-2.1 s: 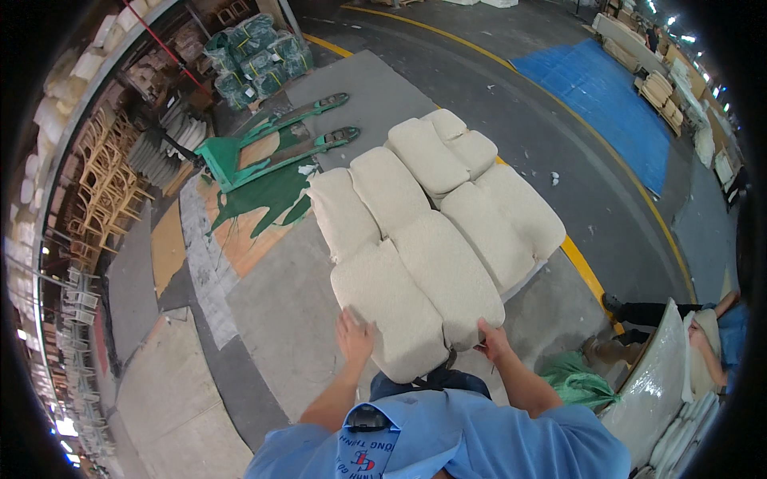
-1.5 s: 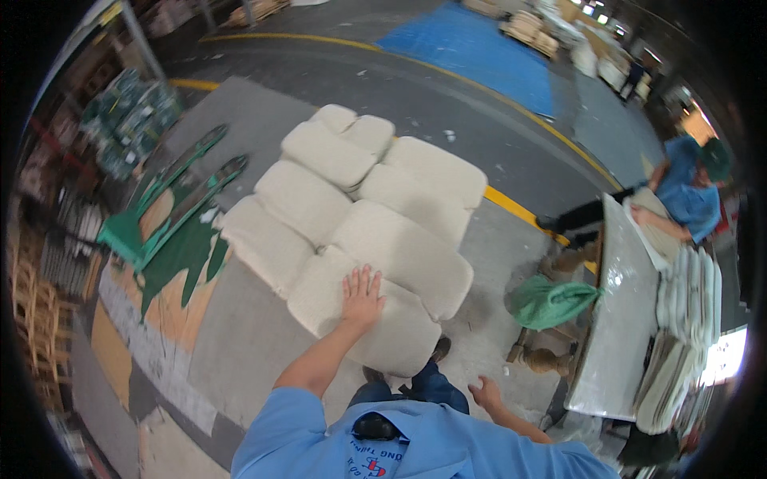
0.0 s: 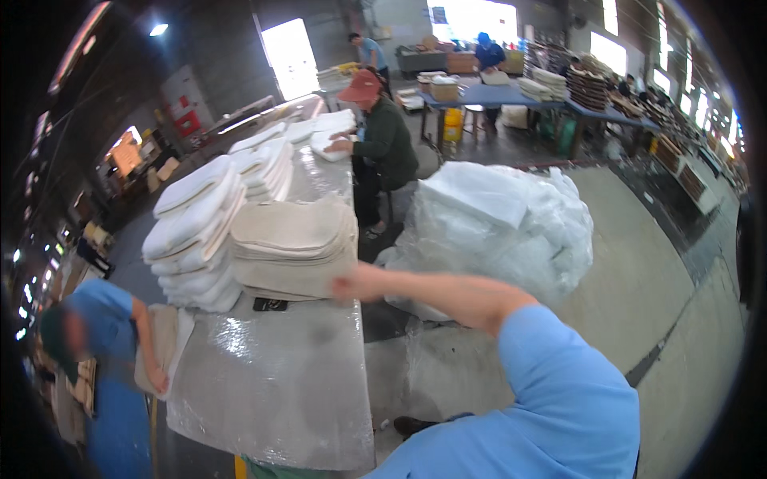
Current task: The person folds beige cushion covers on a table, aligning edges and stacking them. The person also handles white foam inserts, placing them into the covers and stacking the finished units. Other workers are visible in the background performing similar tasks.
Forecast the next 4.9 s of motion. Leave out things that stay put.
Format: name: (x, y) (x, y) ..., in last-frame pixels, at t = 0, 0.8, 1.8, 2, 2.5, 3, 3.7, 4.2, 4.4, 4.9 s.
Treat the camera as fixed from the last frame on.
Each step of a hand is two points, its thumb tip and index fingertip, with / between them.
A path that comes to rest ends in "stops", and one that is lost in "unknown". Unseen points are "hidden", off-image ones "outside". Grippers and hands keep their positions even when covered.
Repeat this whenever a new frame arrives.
white foam insert: (194, 184) (194, 184) (191, 185) (187, 181) (194, 177) (259, 262) (362, 391) (326, 406) (306, 406) (304, 403)
left hand: (291, 444)/(287, 439) (258, 405)/(259, 408) (247, 374)/(250, 382) (248, 377)/(252, 386) (249, 386)/(253, 392) (218, 417)/(225, 411) (278, 427)/(278, 426) (261, 432)/(260, 430) (251, 438)/(251, 435) (253, 435)/(254, 436)
right hand: (353, 316)/(349, 312) (272, 302)/(273, 301) (214, 161)/(222, 172) (201, 155)/(213, 162) (207, 161)/(214, 159) (300, 242)/(296, 234) (396, 375)/(389, 365) (366, 384)/(357, 370) (344, 380)/(336, 364) (357, 358)/(360, 363)

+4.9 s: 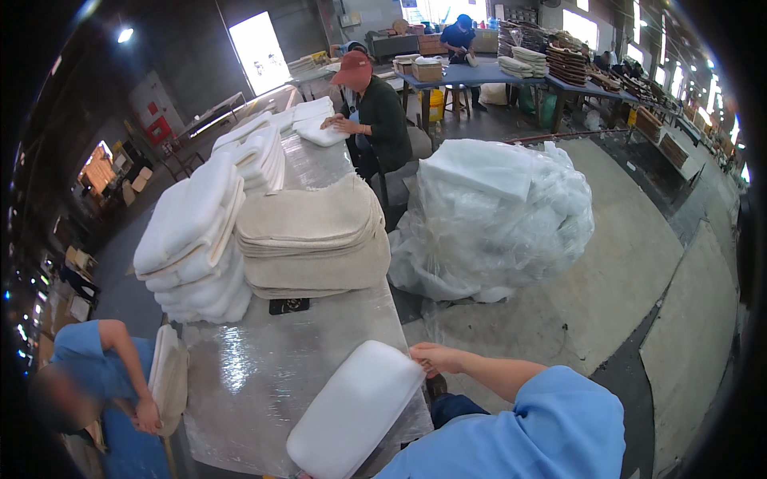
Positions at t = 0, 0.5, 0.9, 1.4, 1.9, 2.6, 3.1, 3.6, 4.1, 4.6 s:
white foam insert: (356, 410) (357, 408) (357, 408) (357, 408) (357, 408) (357, 408) (357, 408) (356, 412) (338, 418) (348, 424)
beige cushion cover: (306, 212) (306, 212) (306, 212) (306, 212) (309, 217) (284, 249) (306, 316) (327, 354) stops
left hand: (302, 456)/(300, 455) (304, 450)/(302, 450) (307, 452)/(305, 453) outside outside outside (285, 454)/(288, 452) (284, 441)/(288, 437) (255, 466)/(267, 455) (263, 456)/(259, 448)
right hand: (407, 350)/(405, 356) (443, 360)/(442, 371) (467, 350)/(467, 359) (408, 245)/(411, 253) (329, 236)/(333, 234) (265, 264)/(270, 273) (333, 269)/(336, 269) (368, 341)/(385, 340) (413, 337)/(402, 349) (418, 342)/(408, 349)

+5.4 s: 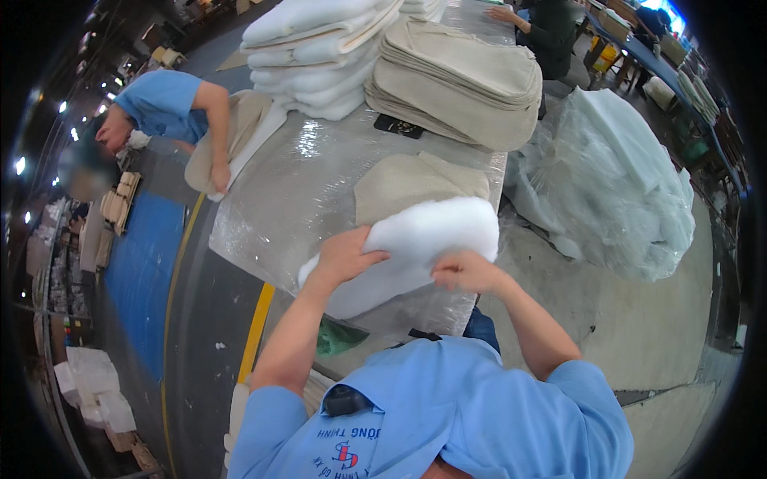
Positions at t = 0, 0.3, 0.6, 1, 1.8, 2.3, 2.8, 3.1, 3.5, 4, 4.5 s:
white foam insert: (405, 253) (402, 268) (403, 302) (405, 314) stops
beige cushion cover: (419, 183) (419, 183) (419, 183) (419, 183) (394, 192) (417, 213) (405, 236) (392, 186) (409, 203) (422, 204) (328, 143)
left hand: (389, 254)/(376, 238) (390, 291)/(381, 269) (390, 327)/(386, 305) (403, 349)/(400, 310) (379, 292)/(370, 260) (402, 206)/(387, 188) (374, 198)/(382, 206) (391, 199)/(385, 218) (320, 148)/(317, 163) (395, 171)/(423, 172) (269, 125)/(293, 109)
right hand: (434, 275)/(432, 275) (437, 309)/(427, 298) (445, 316)/(440, 286) (434, 276)/(439, 274) (420, 180)/(415, 180) (445, 205)/(433, 205) (421, 239)/(410, 233) (422, 180)/(418, 181) (443, 126)/(442, 132) (412, 138)/(412, 144) (432, 229)/(426, 204)

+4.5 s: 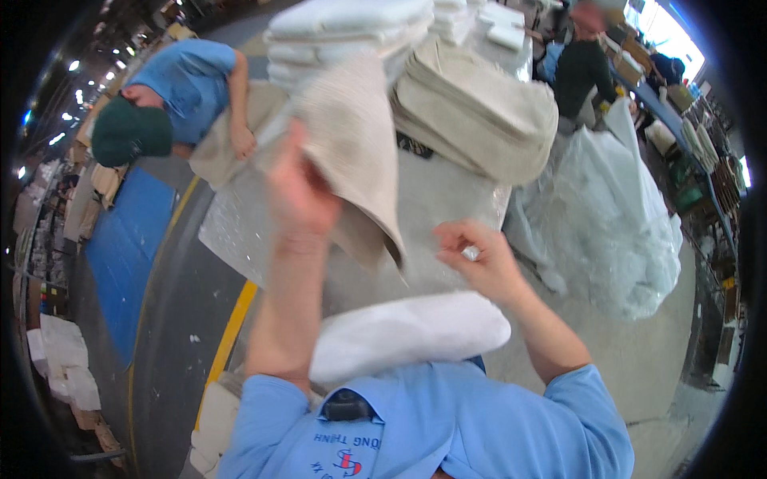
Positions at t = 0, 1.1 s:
white foam insert: (407, 334) (389, 335)
beige cushion cover: (351, 156) (169, 304)
left hand: (292, 126)/(317, 113) (93, 316)/(106, 276)
right hand: (442, 256)/(439, 232) (477, 314)/(461, 301)

